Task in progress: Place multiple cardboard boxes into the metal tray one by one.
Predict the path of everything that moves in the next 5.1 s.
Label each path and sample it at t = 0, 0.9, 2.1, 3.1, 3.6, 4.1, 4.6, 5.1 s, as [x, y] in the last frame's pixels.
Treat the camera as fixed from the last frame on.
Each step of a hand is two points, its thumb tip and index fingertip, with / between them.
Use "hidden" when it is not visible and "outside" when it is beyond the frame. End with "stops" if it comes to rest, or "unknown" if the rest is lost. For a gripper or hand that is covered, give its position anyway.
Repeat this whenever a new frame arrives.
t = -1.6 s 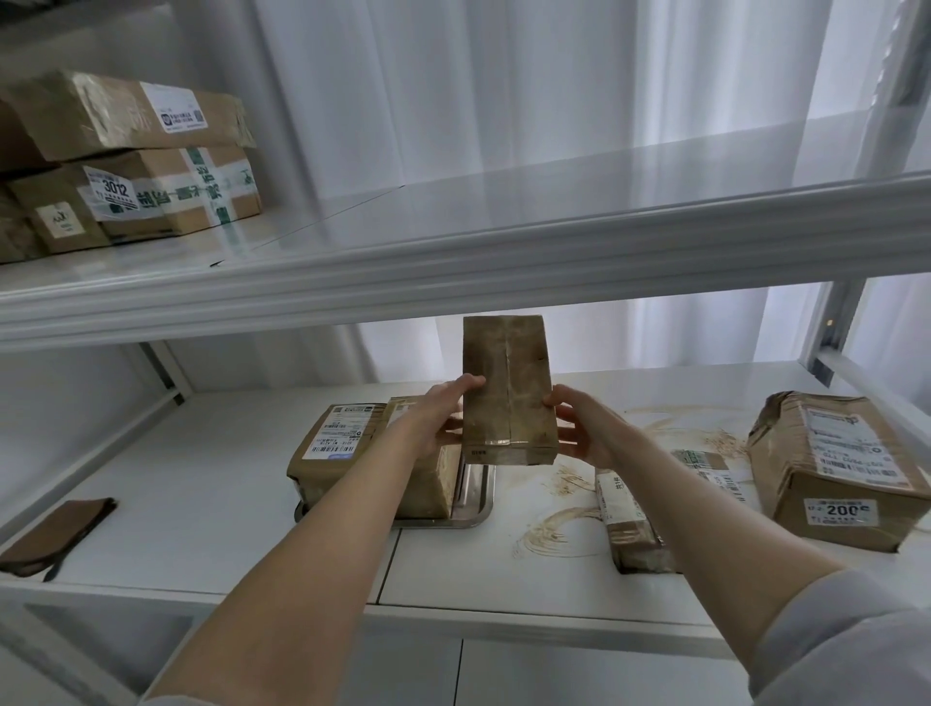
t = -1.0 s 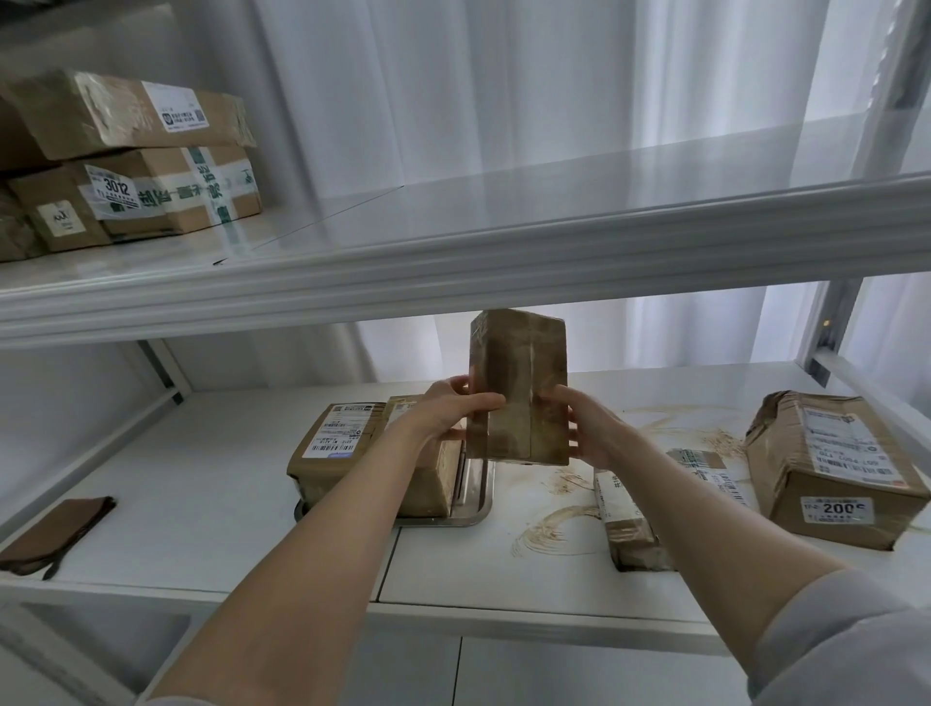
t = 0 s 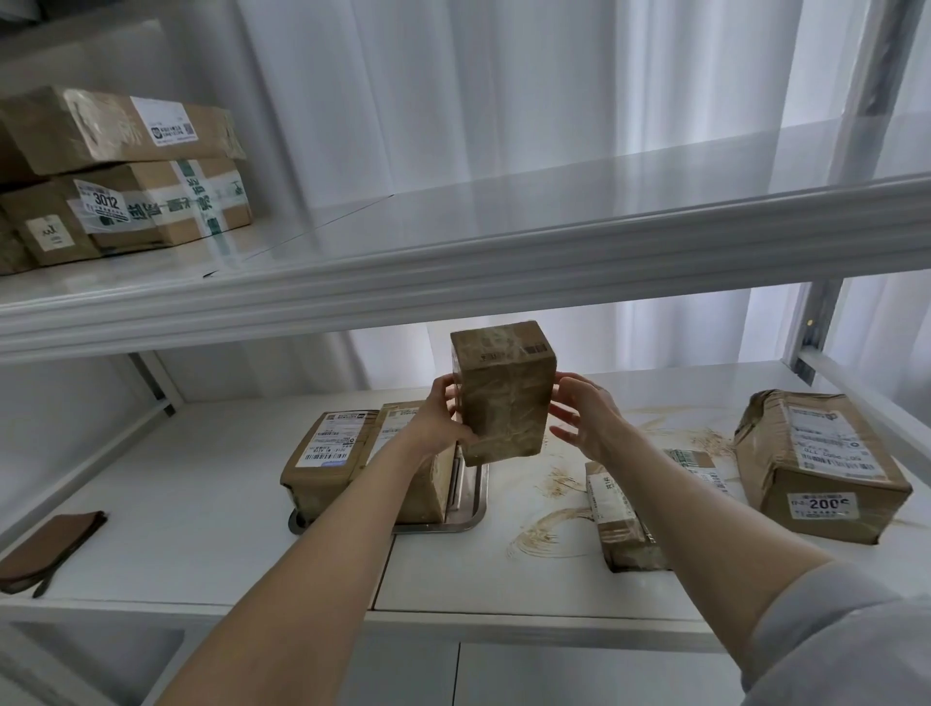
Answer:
taped cardboard box with orange-edged label: [503, 392] [501, 393] [511, 387] [405, 374] [333, 400] [338, 421] [344, 424] [323, 427]
left hand: [481, 442]/[462, 380] [459, 402]/[468, 411] [510, 406]/[479, 371] [337, 361]/[350, 379] [279, 411]/[281, 404] [266, 430]/[278, 411] [312, 398]/[299, 373] [473, 362]/[492, 367]
right hand: [551, 388]/[543, 384] [524, 371]/[518, 400] [500, 358]/[507, 373] [390, 371]/[410, 384] [320, 411]/[337, 411] [326, 429]/[340, 425] [352, 393]/[392, 387] [499, 373]/[517, 378]

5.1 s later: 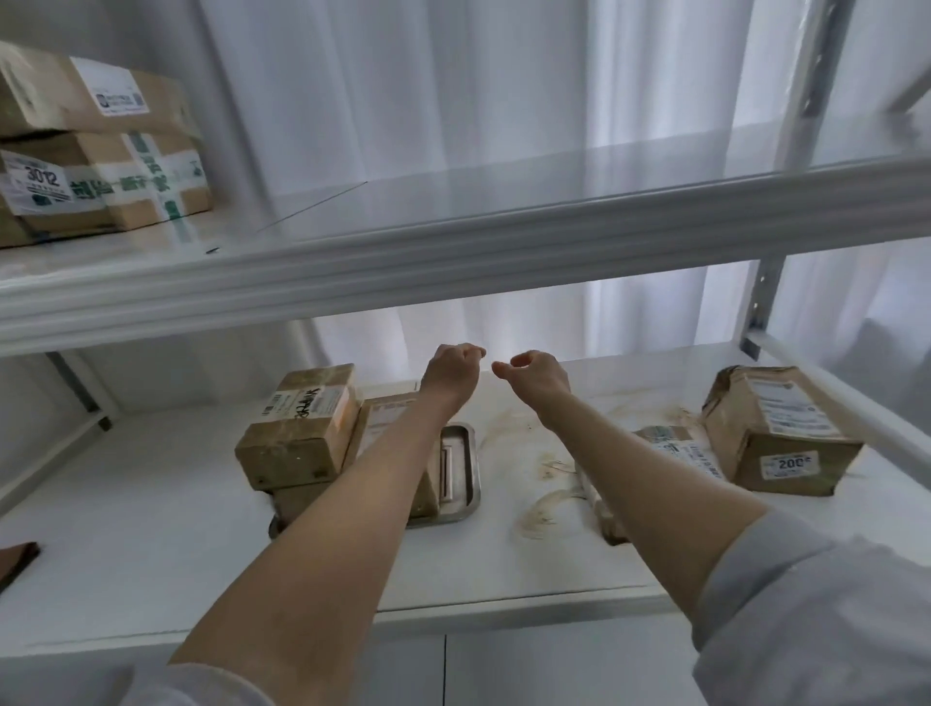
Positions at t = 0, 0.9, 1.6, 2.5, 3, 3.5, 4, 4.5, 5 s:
crumpled cardboard box with 2005 sticker: [778, 429] [788, 427] [736, 320] [547, 369] [525, 365] stops
left hand: [469, 349]/[484, 354] [766, 407]/[719, 420] [692, 371]/[686, 351] [497, 344]/[499, 365] [481, 352]/[463, 387] [533, 404]/[467, 371] [521, 415]/[442, 366] [514, 413]/[439, 364] [484, 384]/[480, 399]
right hand: [495, 359]/[510, 364] [761, 392]/[798, 382] [724, 330]/[752, 312] [555, 352]/[563, 360] [538, 361]/[549, 360] [534, 360]/[538, 372] [530, 397]/[535, 377] [530, 403]/[534, 383] [515, 373]/[518, 371]

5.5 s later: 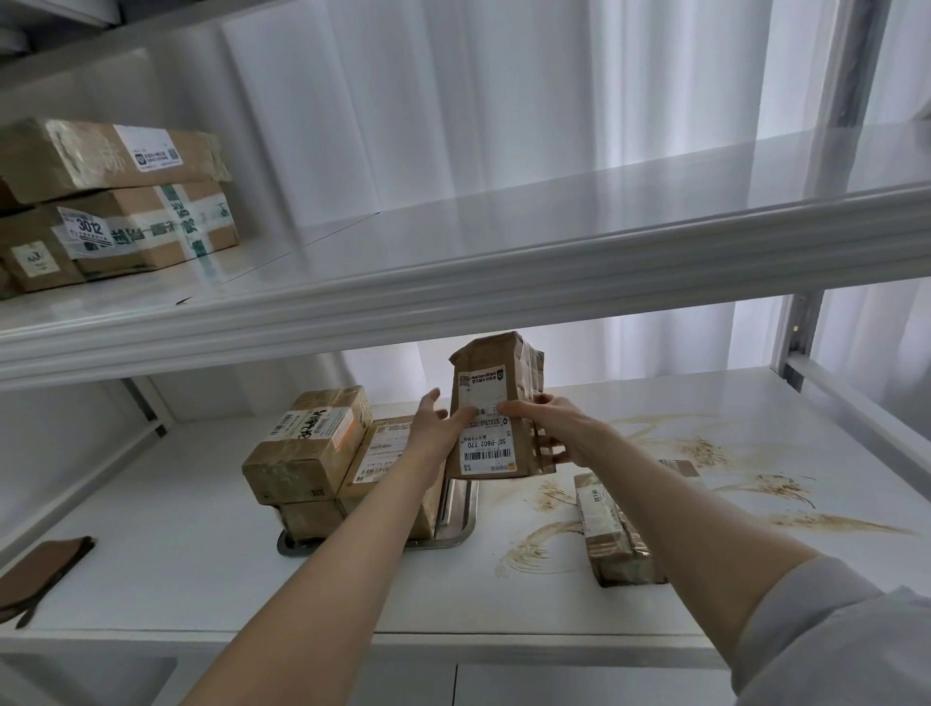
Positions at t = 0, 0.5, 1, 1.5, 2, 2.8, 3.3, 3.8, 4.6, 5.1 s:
crumpled cardboard box with 2005 sticker: [498, 406] [497, 410] [494, 408] [490, 408] [490, 402] [495, 404] [497, 400] [472, 389] [386, 409] [382, 429]
left hand: [476, 405]/[442, 389] [487, 406]/[480, 411] [449, 392]/[484, 412] [456, 379]/[457, 390] [475, 407]/[439, 382] [455, 391]/[467, 397] [474, 387]/[477, 406] [482, 384]/[441, 370] [352, 394]/[359, 390] [303, 405]/[305, 398]
right hand: [495, 407]/[509, 411] [541, 381]/[527, 398] [539, 392]/[528, 419] [541, 403]/[533, 396] [538, 401]/[534, 391] [530, 363]/[517, 405] [518, 380]/[512, 399] [515, 362]/[549, 369] [393, 385]/[394, 409] [374, 410]/[399, 422]

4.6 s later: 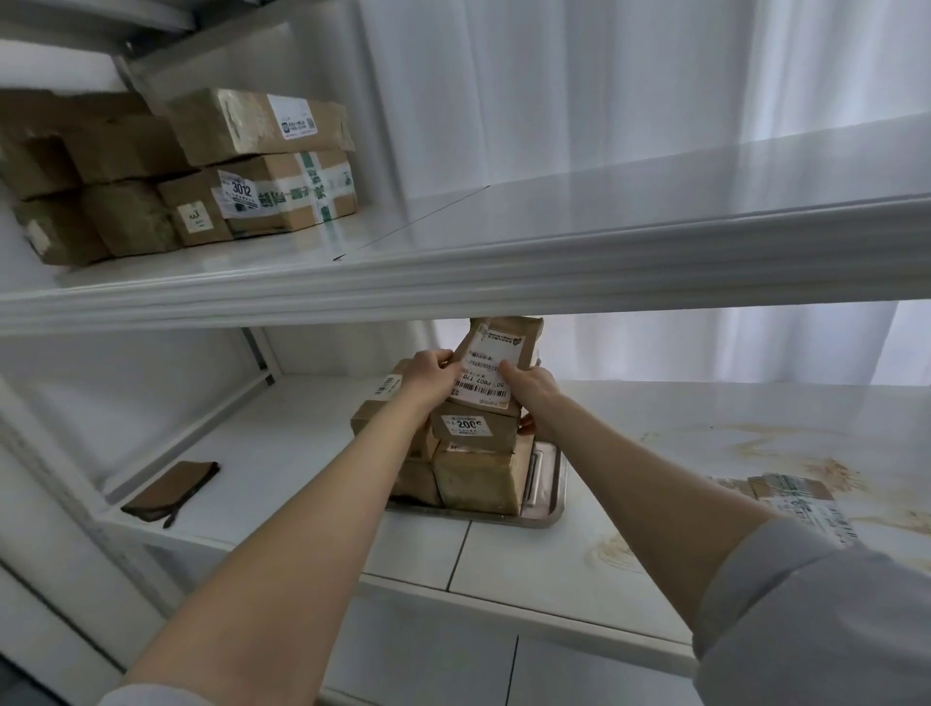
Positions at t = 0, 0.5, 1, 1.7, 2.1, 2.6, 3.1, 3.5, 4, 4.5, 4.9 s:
crumpled cardboard box with 2005 sticker: [486, 383] [478, 402] stops
small cardboard box with clear tape and white labels: [732, 491] [732, 491] [732, 491] [732, 491] [732, 491] [732, 491] [692, 522] [660, 454] [652, 414] [652, 415] [640, 415]
left hand: [459, 364]/[464, 361] [410, 370]/[409, 364] [392, 388]/[394, 393] [416, 330]/[426, 363] [525, 327]/[550, 357] [683, 472]/[680, 470] [697, 497]/[682, 493] [655, 421]/[660, 414] [610, 393]/[564, 392] [635, 436]/[592, 412] [624, 450]/[586, 372]
right hand: [499, 360]/[497, 384] [478, 382]/[498, 397] [484, 385]/[490, 399] [531, 355]/[520, 391] [609, 396]/[601, 395] [735, 469]/[747, 470] [716, 478]/[725, 487] [656, 410]/[673, 437] [684, 396]/[682, 412] [699, 401]/[686, 400] [677, 389]/[674, 405]

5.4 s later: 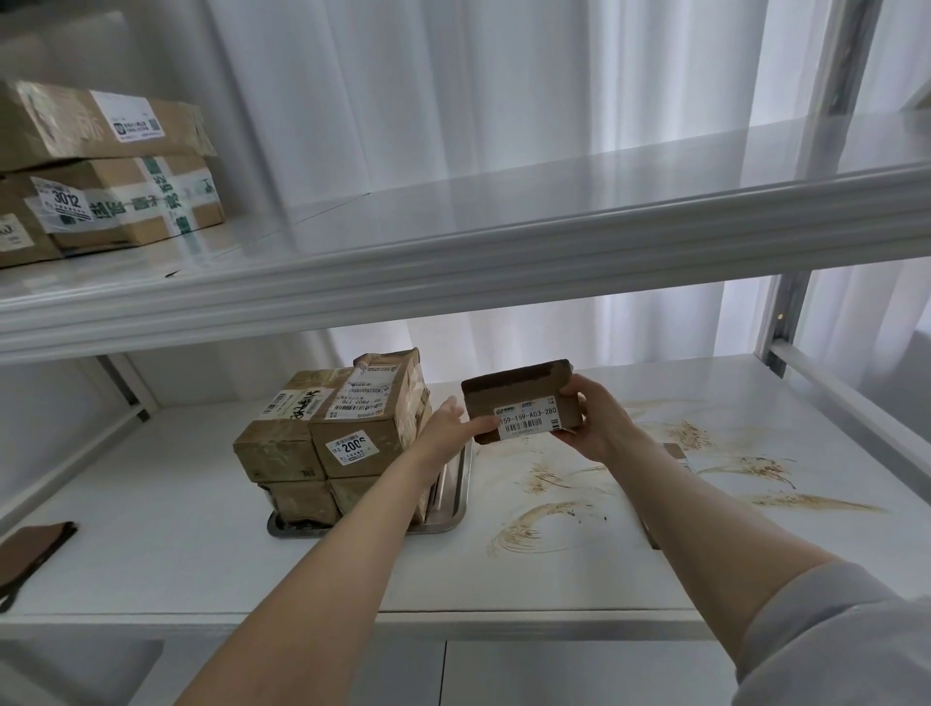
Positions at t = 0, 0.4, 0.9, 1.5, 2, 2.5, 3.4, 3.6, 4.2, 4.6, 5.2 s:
small cardboard box with clear tape and white labels: [522, 402] [525, 400] [516, 388] [447, 355] [386, 345] [288, 361] [325, 371] [321, 374] [296, 389] stops
left hand: [508, 414]/[463, 399] [498, 412]/[492, 394] [479, 397]/[486, 355] [388, 357]/[384, 356] [361, 330]/[362, 334] [295, 346]/[285, 340] [320, 384]/[301, 360] [320, 394]/[302, 366] [325, 330]/[330, 339] [478, 342]/[490, 360] [618, 469]/[600, 454]
right hand: [558, 394]/[554, 391] [565, 390]/[557, 385] [550, 360]/[545, 377] [483, 335]/[472, 363] [398, 336]/[394, 352] [272, 343]/[286, 365] [371, 389]/[388, 376] [375, 397]/[386, 380] [427, 373]/[436, 346] [527, 378]/[530, 364] [601, 467]/[677, 449]

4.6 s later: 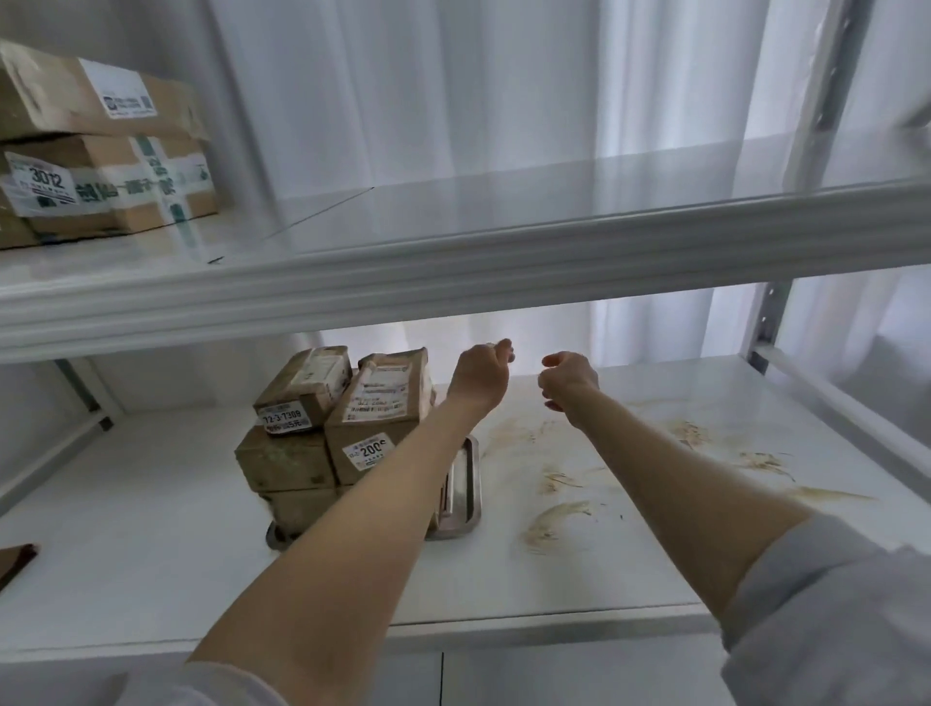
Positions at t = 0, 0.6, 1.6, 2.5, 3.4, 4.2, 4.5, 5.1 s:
small cardboard box with green-printed white tape: [679, 480] [689, 493] [561, 414] [540, 400] [554, 389] [564, 361] [533, 351] [395, 359]
left hand: [500, 342]/[509, 359] [635, 468]/[613, 453] [517, 400]/[480, 407] [549, 416]/[512, 385] [514, 390]/[525, 398] [519, 345]/[501, 339] [498, 335]/[493, 349] [375, 326]/[359, 345]
right hand: [545, 378]/[546, 364] [614, 466]/[681, 446] [546, 393]/[539, 399] [536, 368]/[523, 374] [568, 362]/[539, 377] [541, 343]/[532, 366] [527, 315]/[503, 340] [403, 354]/[409, 356]

